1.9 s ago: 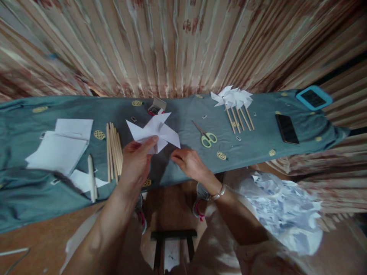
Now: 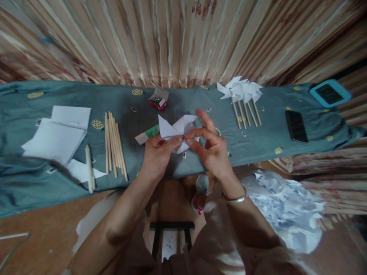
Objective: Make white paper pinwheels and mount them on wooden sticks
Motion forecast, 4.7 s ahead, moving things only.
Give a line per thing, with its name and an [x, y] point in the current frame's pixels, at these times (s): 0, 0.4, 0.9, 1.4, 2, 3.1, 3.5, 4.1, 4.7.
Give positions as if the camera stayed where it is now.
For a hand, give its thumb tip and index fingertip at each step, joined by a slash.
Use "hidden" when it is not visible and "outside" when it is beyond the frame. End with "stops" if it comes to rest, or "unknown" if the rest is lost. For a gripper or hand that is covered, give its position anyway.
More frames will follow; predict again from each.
right hand: [187, 140]/[186, 140] [187, 139]/[186, 140] [188, 141]/[187, 141] [188, 141]/[188, 142] [187, 143]/[188, 144] [186, 141]/[187, 138] [185, 141]/[198, 114] [184, 141]/[192, 120] [183, 139]/[191, 122]

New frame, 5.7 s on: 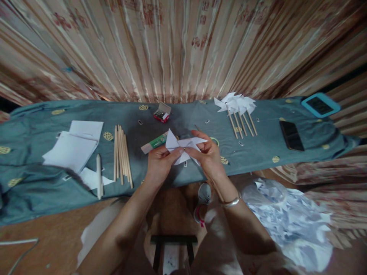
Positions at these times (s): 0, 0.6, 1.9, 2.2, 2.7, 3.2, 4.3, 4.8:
white paper pinwheel: [183, 147] [183, 148] [177, 149] [173, 149] [183, 149] [191, 151] [201, 150] [206, 149]
metal thumbtack: [183, 149] [183, 149] [179, 151] [175, 151] [184, 150] [192, 152] [201, 152] [207, 151]
left hand: [184, 150]/[181, 149] [183, 149]/[180, 146] [181, 150]/[177, 149] [177, 150]/[173, 148] [147, 140]/[157, 145] [132, 155]/[131, 151] [133, 157]/[129, 151] [133, 154]/[134, 149]
right hand: [184, 150]/[191, 134] [183, 150]/[190, 136] [178, 152]/[183, 141] [174, 152]/[179, 142] [184, 151]/[188, 143] [192, 154]/[196, 144] [201, 154]/[204, 144] [206, 154]/[209, 146]

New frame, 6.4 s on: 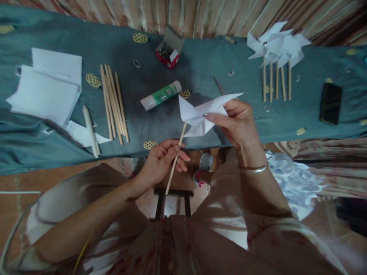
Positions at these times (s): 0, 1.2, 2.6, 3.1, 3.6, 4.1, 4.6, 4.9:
white paper pinwheel: [204, 115] [195, 137] [197, 137] [188, 140] stops
wooden stick: [175, 159] [181, 162] [178, 158] [192, 137] [184, 151] [181, 156] [180, 157] [181, 159]
metal thumbtack: [205, 115] [197, 134] [198, 136] hidden hidden hidden hidden hidden
left hand: [185, 143]/[184, 146] [191, 149]/[188, 155] [185, 148]/[185, 157] [187, 151]/[185, 156] [186, 151]/[185, 158] [184, 154]/[185, 159] [184, 154]/[186, 159] [186, 152]/[188, 156]
right hand: [205, 115]/[210, 109] [199, 136]/[199, 135] [198, 136]/[200, 133] [195, 142]/[192, 136] [200, 141]/[194, 136] [201, 140]/[195, 136] [200, 140]/[194, 136] [196, 138]/[194, 137]

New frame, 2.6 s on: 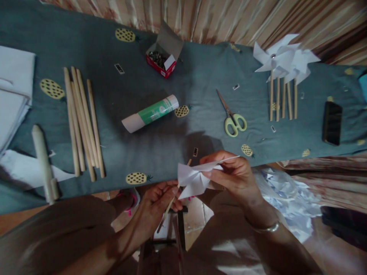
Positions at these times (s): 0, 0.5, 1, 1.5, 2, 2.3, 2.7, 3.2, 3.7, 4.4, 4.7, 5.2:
white paper pinwheel: [199, 174] [187, 174] [190, 174] [189, 173] [188, 172] [189, 170] [189, 165] [187, 160] [186, 160] [186, 159] stops
wooden stick: [173, 197] [190, 165] [180, 183] [177, 189] [176, 190] [177, 195] [179, 203] [181, 220] [180, 226] [181, 224] stops
metal thumbtack: [201, 172] hidden hidden hidden hidden hidden [191, 163] [188, 160] [187, 160] [188, 158] stops
left hand: [184, 187]/[182, 192] [185, 188]/[182, 189] [184, 186]/[182, 191] [181, 188]/[182, 191] [180, 187]/[183, 190] [184, 187]/[185, 187] [190, 194]/[185, 191] [195, 205]/[189, 193] [194, 213]/[191, 198] [194, 210]/[192, 199] [195, 210]/[191, 199] [196, 206]/[192, 194]
right hand: [201, 172]/[204, 169] [195, 175]/[193, 172] [202, 174]/[196, 172] [203, 173]/[197, 172] [202, 173]/[196, 171] [196, 169]/[195, 169] [194, 165]/[189, 162] [191, 161]/[192, 153] [190, 162]/[192, 155] stops

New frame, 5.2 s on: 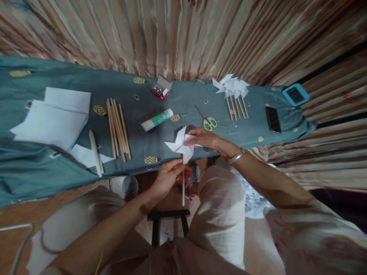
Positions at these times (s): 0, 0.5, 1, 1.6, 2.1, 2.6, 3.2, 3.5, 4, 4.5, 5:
white paper pinwheel: [182, 144] [182, 125] [184, 119] [184, 118] [189, 121] [193, 118] [192, 121] [188, 125] [182, 126] [177, 121] [173, 120]
wooden stick: [183, 174] [181, 156] [184, 147] [185, 147] [185, 148] [178, 133] [166, 134] stops
metal thumbtack: [183, 143] [182, 124] [184, 118] [184, 117] [190, 120] [193, 118] [193, 121] [189, 125] [183, 126] [179, 123] [176, 121]
left hand: [190, 165]/[188, 166] [189, 147]/[186, 147] [190, 139]/[187, 140] [191, 138]/[187, 138] [192, 140]/[188, 141] [185, 135]/[184, 139] [172, 131]/[175, 133] [170, 121]/[174, 121] [183, 126]/[179, 131] [180, 122]/[176, 124] [177, 120]/[174, 121]
right hand: [183, 146]/[184, 142] [190, 124]/[188, 122] [193, 119]/[190, 124] [192, 123]/[191, 125] [190, 122]/[191, 120] [194, 118]/[197, 117] [194, 122]/[195, 118] [191, 126]/[192, 123] [185, 127]/[188, 126] [180, 123]/[189, 119] [178, 123]/[178, 122]

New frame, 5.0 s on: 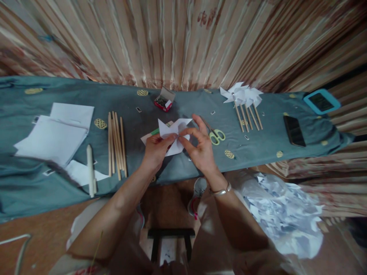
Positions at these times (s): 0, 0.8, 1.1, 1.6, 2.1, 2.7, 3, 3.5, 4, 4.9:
white paper pinwheel: [174, 134] [171, 132] [175, 134] [179, 137] [179, 138] [179, 138] [179, 138] [159, 129] [162, 129] [166, 131]
metal thumbtack: [178, 136] [192, 138] [184, 139] [182, 141] [182, 141] [183, 142] [181, 142] [192, 145] [190, 146] [188, 149]
left hand: [178, 135]/[176, 135] [172, 133]/[170, 135] [177, 135]/[175, 135] [181, 140]/[179, 139] [181, 141]/[179, 141] [182, 141]/[180, 142] [181, 141]/[180, 141] [164, 131]/[158, 133] [167, 131]/[161, 130] [168, 134]/[165, 131]
right hand: [180, 138]/[179, 136] [192, 141]/[193, 138] [185, 144]/[185, 140] [183, 142]/[184, 143] [184, 142]/[185, 143] [184, 143]/[184, 143] [183, 143]/[184, 143] [199, 140]/[196, 141] [192, 148]/[188, 151] [190, 151]/[189, 153]

